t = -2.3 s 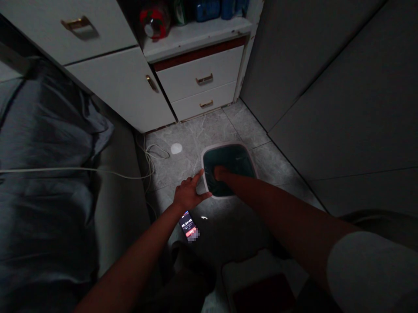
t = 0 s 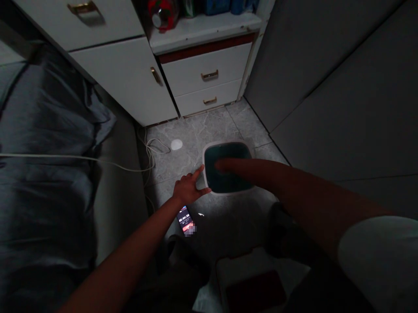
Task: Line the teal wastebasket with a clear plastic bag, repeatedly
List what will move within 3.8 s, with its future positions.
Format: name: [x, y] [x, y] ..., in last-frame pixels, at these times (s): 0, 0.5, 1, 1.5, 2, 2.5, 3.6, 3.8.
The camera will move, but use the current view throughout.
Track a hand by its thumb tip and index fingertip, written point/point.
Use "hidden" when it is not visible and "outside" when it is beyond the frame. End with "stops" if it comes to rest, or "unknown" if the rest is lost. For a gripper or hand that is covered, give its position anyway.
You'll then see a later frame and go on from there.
left hand: [210, 188]/[202, 166] [210, 188]/[202, 165] [210, 188]/[205, 173] [206, 183]/[201, 164] unknown

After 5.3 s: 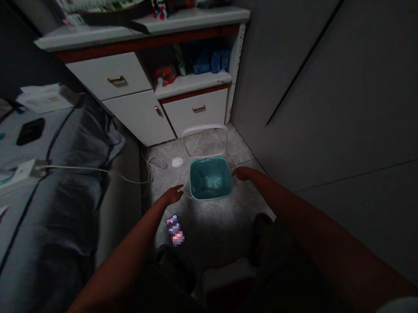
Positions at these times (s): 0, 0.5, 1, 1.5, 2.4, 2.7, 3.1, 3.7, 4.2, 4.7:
clear plastic bag: [211, 179] [209, 180] [210, 185] [210, 260] [212, 235] [214, 228] [213, 221] [208, 222] [208, 225] [214, 229]
white hinged wastebasket rim: [206, 141] [206, 141] [206, 141] [206, 141] [206, 141] [206, 141] [206, 141] [205, 143] [206, 156] [209, 184]
left hand: [188, 192]/[185, 186] [173, 186]/[173, 189] [162, 174]/[165, 174] [91, 273]/[100, 255] [169, 209]/[166, 213] [171, 204]/[170, 203] [173, 194]/[173, 190] [176, 184]/[175, 181] [174, 185]/[174, 184] [195, 200]/[191, 206]
right hand: [239, 178]/[232, 176] [240, 184]/[243, 186] [241, 167]/[244, 171] [310, 245]/[288, 222] [253, 213]/[256, 212] [243, 203]/[251, 202] [247, 191]/[250, 187] [233, 146]/[235, 140] [230, 155]/[227, 149] [237, 201]/[242, 208]

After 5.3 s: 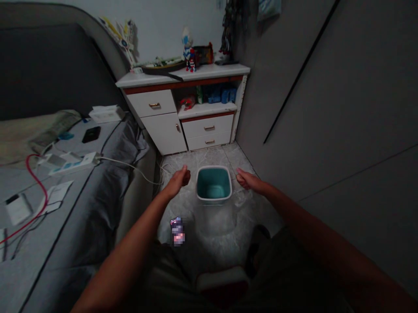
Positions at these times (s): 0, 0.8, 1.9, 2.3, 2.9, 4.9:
clear plastic bag: [217, 217] [217, 217] [214, 217] [212, 218] [212, 218] [206, 191]
white hinged wastebasket rim: [214, 183] [214, 183] [213, 182] [210, 169] [213, 151] [208, 154]
left hand: [186, 162]/[185, 178] [169, 116]/[181, 137] [184, 194]/[185, 191] [186, 191]/[184, 194] [185, 190]/[186, 190] [175, 194]/[175, 194]
right hand: [235, 164]/[242, 178] [248, 113]/[240, 133] [221, 205]/[220, 206] [220, 174]/[220, 176] [220, 144]/[218, 141] [236, 201]/[235, 201]

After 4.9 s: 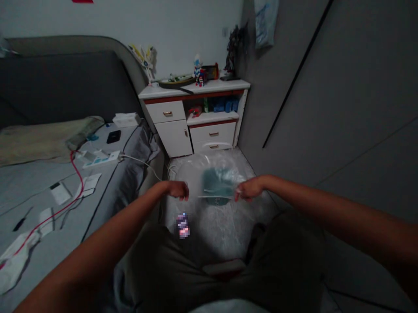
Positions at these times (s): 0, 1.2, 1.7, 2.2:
clear plastic bag: [212, 181] [214, 173] [218, 160] [217, 170]
left hand: [187, 183]/[186, 183] [192, 168]/[184, 144] [194, 168]/[187, 142] [196, 180]/[193, 155]
right hand: [237, 189]/[236, 190] [241, 151]/[238, 144] [241, 167]/[244, 145] [240, 172]/[242, 156]

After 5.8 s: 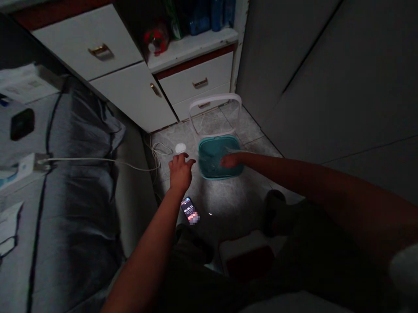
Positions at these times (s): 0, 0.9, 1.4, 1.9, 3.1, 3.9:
left hand: [189, 168]/[196, 163] [197, 180]/[198, 180] [199, 179]/[200, 178] [195, 183]/[197, 183] [195, 162]/[193, 158] [193, 144]/[193, 146]
right hand: [224, 163]/[226, 168] [246, 171]/[245, 170] [245, 166]/[242, 161] [252, 173]/[252, 174] [245, 166]/[240, 160] [246, 138]/[247, 138]

